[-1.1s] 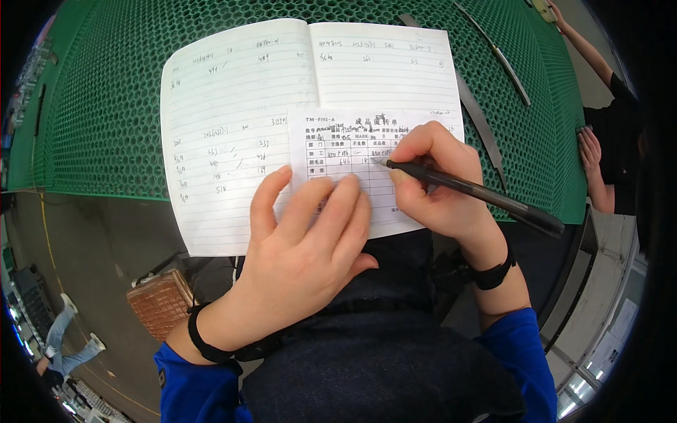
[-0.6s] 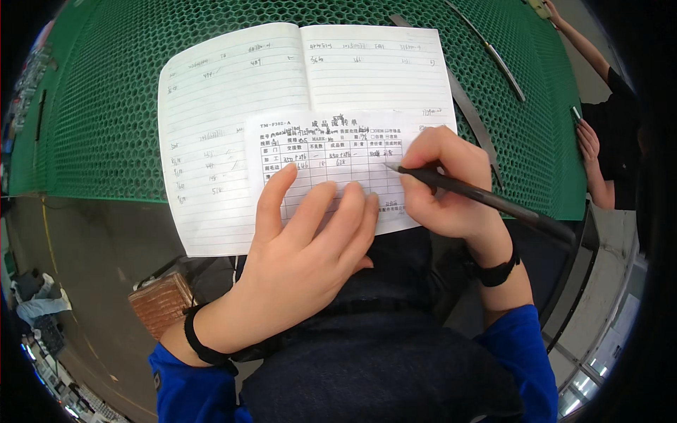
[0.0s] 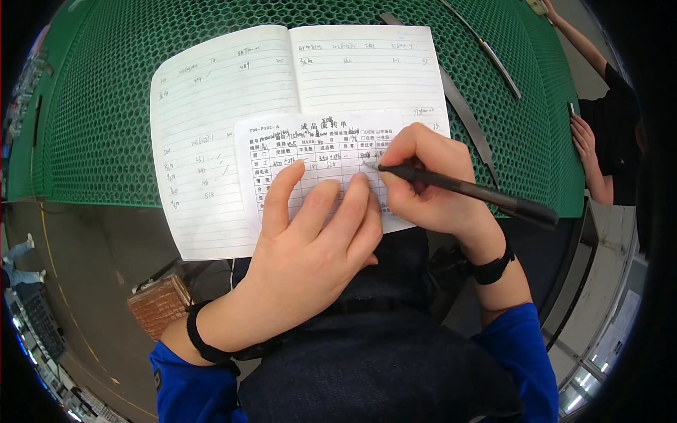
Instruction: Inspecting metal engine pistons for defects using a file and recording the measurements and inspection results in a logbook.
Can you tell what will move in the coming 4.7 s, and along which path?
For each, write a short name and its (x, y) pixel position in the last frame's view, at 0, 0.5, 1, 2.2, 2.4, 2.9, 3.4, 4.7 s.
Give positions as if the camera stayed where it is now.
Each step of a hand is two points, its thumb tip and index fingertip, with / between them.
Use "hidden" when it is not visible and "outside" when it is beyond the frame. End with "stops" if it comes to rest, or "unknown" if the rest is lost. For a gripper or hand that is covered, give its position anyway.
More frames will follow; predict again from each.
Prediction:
black pen: (468, 190) (476, 191) (478, 189) (477, 188) (476, 187) (475, 192) (492, 165) hidden
printed paper form: (323, 174) (323, 173) (321, 171) (321, 171) (320, 172) (319, 174) (300, 178) (175, 258)
lined logbook with pink cover: (299, 109) (299, 109) (299, 109) (299, 109) (299, 109) (299, 109) (299, 109) (299, 133)
right hand: (385, 173)/(393, 166) (402, 177)/(408, 168) (405, 174)/(411, 164) (403, 170)/(410, 161) (402, 169)/(409, 160) (402, 172)/(408, 163) (440, 138)/(442, 120) (414, 204)/(412, 184)

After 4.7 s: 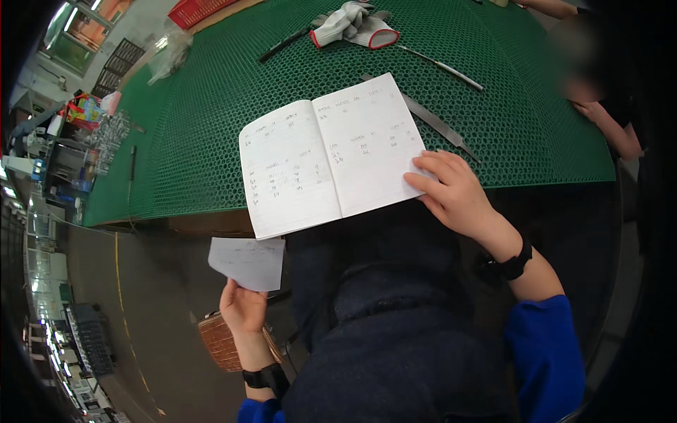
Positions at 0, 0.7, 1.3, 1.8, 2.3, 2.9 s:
printed paper form: (248, 262) (361, 195) (353, 219) (421, 143) (314, 151) (369, 64)
lined logbook with pink cover: (330, 159) (336, 138) (365, 115) (393, 69) (446, 14) outside
left hand: (229, 278)/(234, 258) (329, 220)/(345, 201) (328, 201)/(336, 200) (412, 130)/(419, 126) (270, 151)/(274, 159) (352, 53)/(345, 51)
right hand: (424, 198)/(410, 177) (443, 166)/(441, 135) (448, 167)/(436, 144) (448, 168)/(431, 149) (474, 33)/(460, 32) (551, 122)/(537, 109)

